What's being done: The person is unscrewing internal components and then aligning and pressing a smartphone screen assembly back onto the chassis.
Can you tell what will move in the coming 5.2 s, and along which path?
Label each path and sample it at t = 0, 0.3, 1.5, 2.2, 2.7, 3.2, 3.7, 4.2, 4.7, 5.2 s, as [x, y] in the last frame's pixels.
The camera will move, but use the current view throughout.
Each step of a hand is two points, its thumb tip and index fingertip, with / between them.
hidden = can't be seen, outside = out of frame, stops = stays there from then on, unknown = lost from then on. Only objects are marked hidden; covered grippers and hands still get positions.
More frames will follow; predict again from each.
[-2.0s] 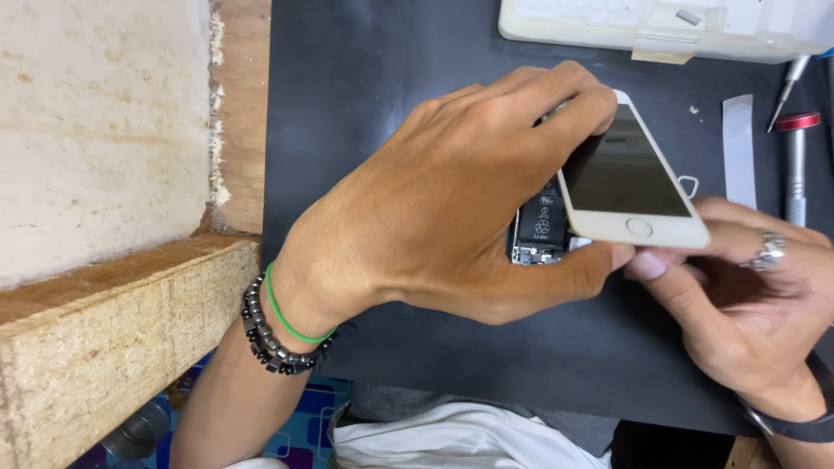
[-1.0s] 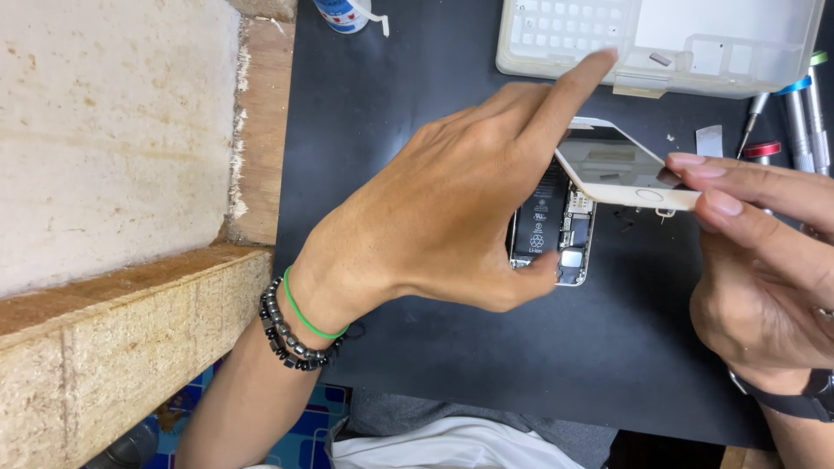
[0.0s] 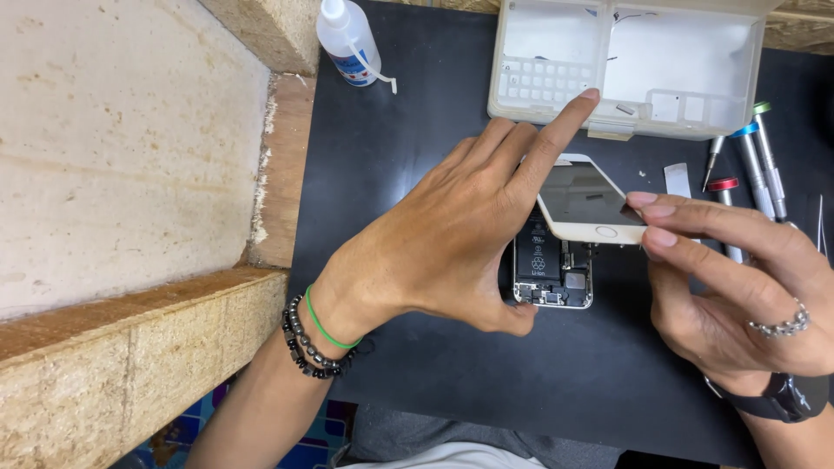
white smartphone screen assembly: [586, 198] [581, 205] [563, 224] [560, 225] [559, 229] [556, 230] [558, 229] [565, 223] [577, 224] [570, 224]
open smartphone chassis with battery: [547, 242] [542, 247] [522, 243] [519, 246] [517, 248] [512, 251] [512, 246] [519, 241] [530, 237] [520, 240]
silver screwdriver with red cap: [734, 245] [734, 245] [734, 245] [734, 245] [734, 245] [734, 245] [734, 245] [734, 245] [734, 245] [750, 262]
left hand: [533, 322]/[590, 99] [544, 310]/[563, 157] [544, 310]/[538, 191] [539, 316]/[541, 186] [534, 319]/[541, 190] [510, 273]/[539, 192] [514, 295]/[531, 202] [551, 306]/[550, 190] [569, 317]/[561, 185] [578, 315]/[557, 183]
right hand: [645, 224]/[660, 235] [641, 242]/[650, 253] [630, 311]/[579, 289] [619, 312]/[576, 288] [601, 298]/[577, 286] [605, 319]/[574, 303] [600, 315]/[590, 301] [639, 305]/[680, 274] [720, 256]/[754, 193] [730, 281]/[729, 259]

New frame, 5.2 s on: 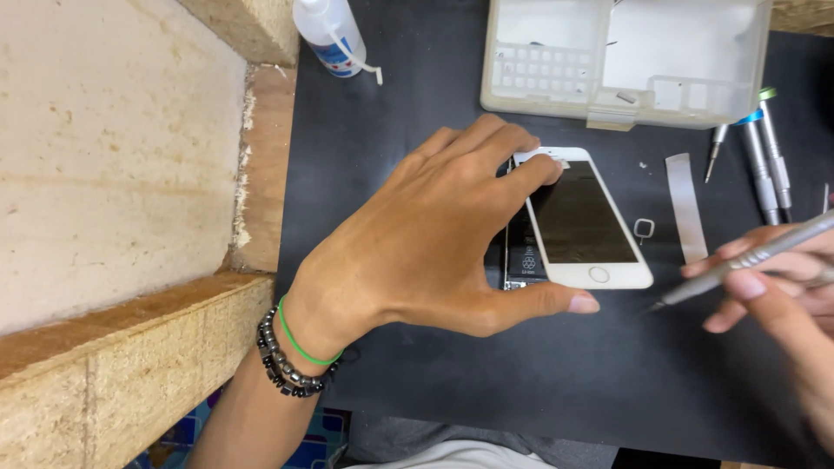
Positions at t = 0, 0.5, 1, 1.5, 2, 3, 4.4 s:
silver screwdriver with red cap: [762, 253] [711, 306] [629, 388] [569, 384] [553, 363] [594, 404] [581, 406]
left hand: [587, 314]/[562, 173] [581, 301]/[543, 184] [575, 297]/[540, 180] [582, 304]/[541, 180] [581, 303]/[544, 184] [583, 304]/[535, 195] [585, 304]/[539, 196]
right hand: [735, 270]/[735, 248] [709, 295]/[654, 314] [639, 422]/[630, 352] [612, 345]/[593, 266] [583, 310]/[551, 226] [612, 421]/[585, 372] [602, 410]/[576, 367]

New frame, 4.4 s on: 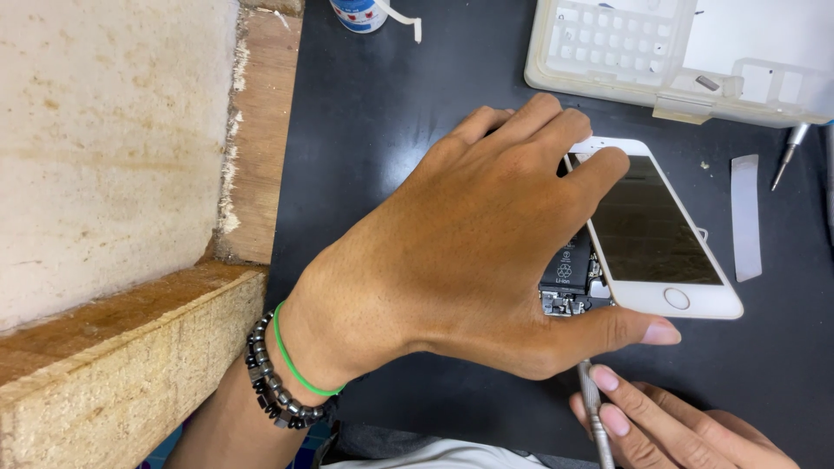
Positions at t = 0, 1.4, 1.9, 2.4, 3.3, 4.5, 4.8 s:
silver screwdriver with red cap: [597, 421] [598, 420] [596, 418] [596, 421] [662, 410] [792, 348] [807, 287]
left hand: [663, 343]/[597, 197] [667, 347]/[611, 181] [666, 346]/[605, 189] [666, 342]/[587, 212] [654, 334]/[612, 176] [662, 342]/[608, 184] [667, 344]/[606, 199]
right hand: [612, 420]/[584, 371] [615, 416]/[584, 373] [616, 445]/[594, 376] [622, 443]/[592, 383] [669, 380]/[653, 337] [816, 359]/[770, 333] [796, 291]/[784, 343]

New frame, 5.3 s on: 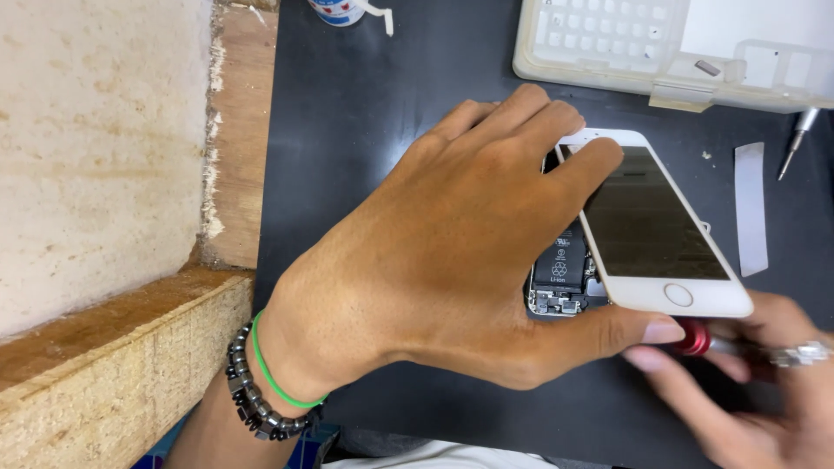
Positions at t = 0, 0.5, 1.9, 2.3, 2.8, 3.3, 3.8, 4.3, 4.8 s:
white smartphone screen assembly: [646, 219] [633, 218] [640, 219] [646, 218] [655, 217] [661, 218] [629, 226] [598, 231] [595, 226]
open smartphone chassis with battery: [567, 237] [558, 244] [563, 240] [572, 233] [582, 230] [586, 231] [572, 247] [543, 276] [538, 291]
silver screwdriver with red cap: [749, 349] [675, 370] [824, 274] outside outside [829, 263] [829, 263] [829, 263] [696, 306]
left hand: [660, 338]/[601, 186] [648, 337]/[594, 168] [661, 344]/[587, 197] [655, 339]/[617, 169] [660, 341]/[629, 169] [668, 344]/[629, 175] [637, 344]/[620, 180] [557, 327]/[571, 206] [542, 326]/[576, 196]
right hand: [630, 351]/[686, 302] [622, 336]/[673, 361] [819, 278]/[775, 304] outside [826, 228]/outside [783, 256]/[830, 221] [672, 319]/[722, 305] [614, 353]/[621, 330] [615, 331]/[625, 316]

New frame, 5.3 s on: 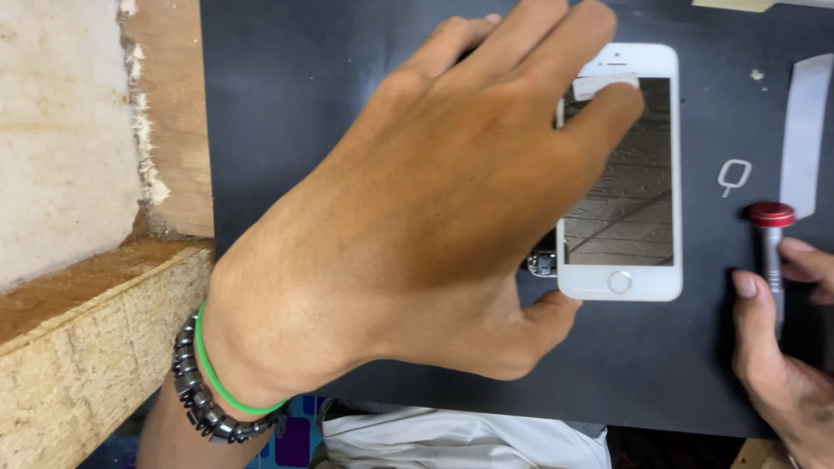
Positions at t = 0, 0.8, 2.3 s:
white smartphone screen assembly: [620, 172] [651, 171] [658, 189]
open smartphone chassis with battery: [543, 255] [578, 205] hidden
silver screwdriver with red cap: [774, 287] outside hidden
left hand: [554, 289]/[572, 151] [586, 307]/[658, 91] unknown
right hand: [746, 274]/[785, 250] outside [679, 292]/[679, 265]

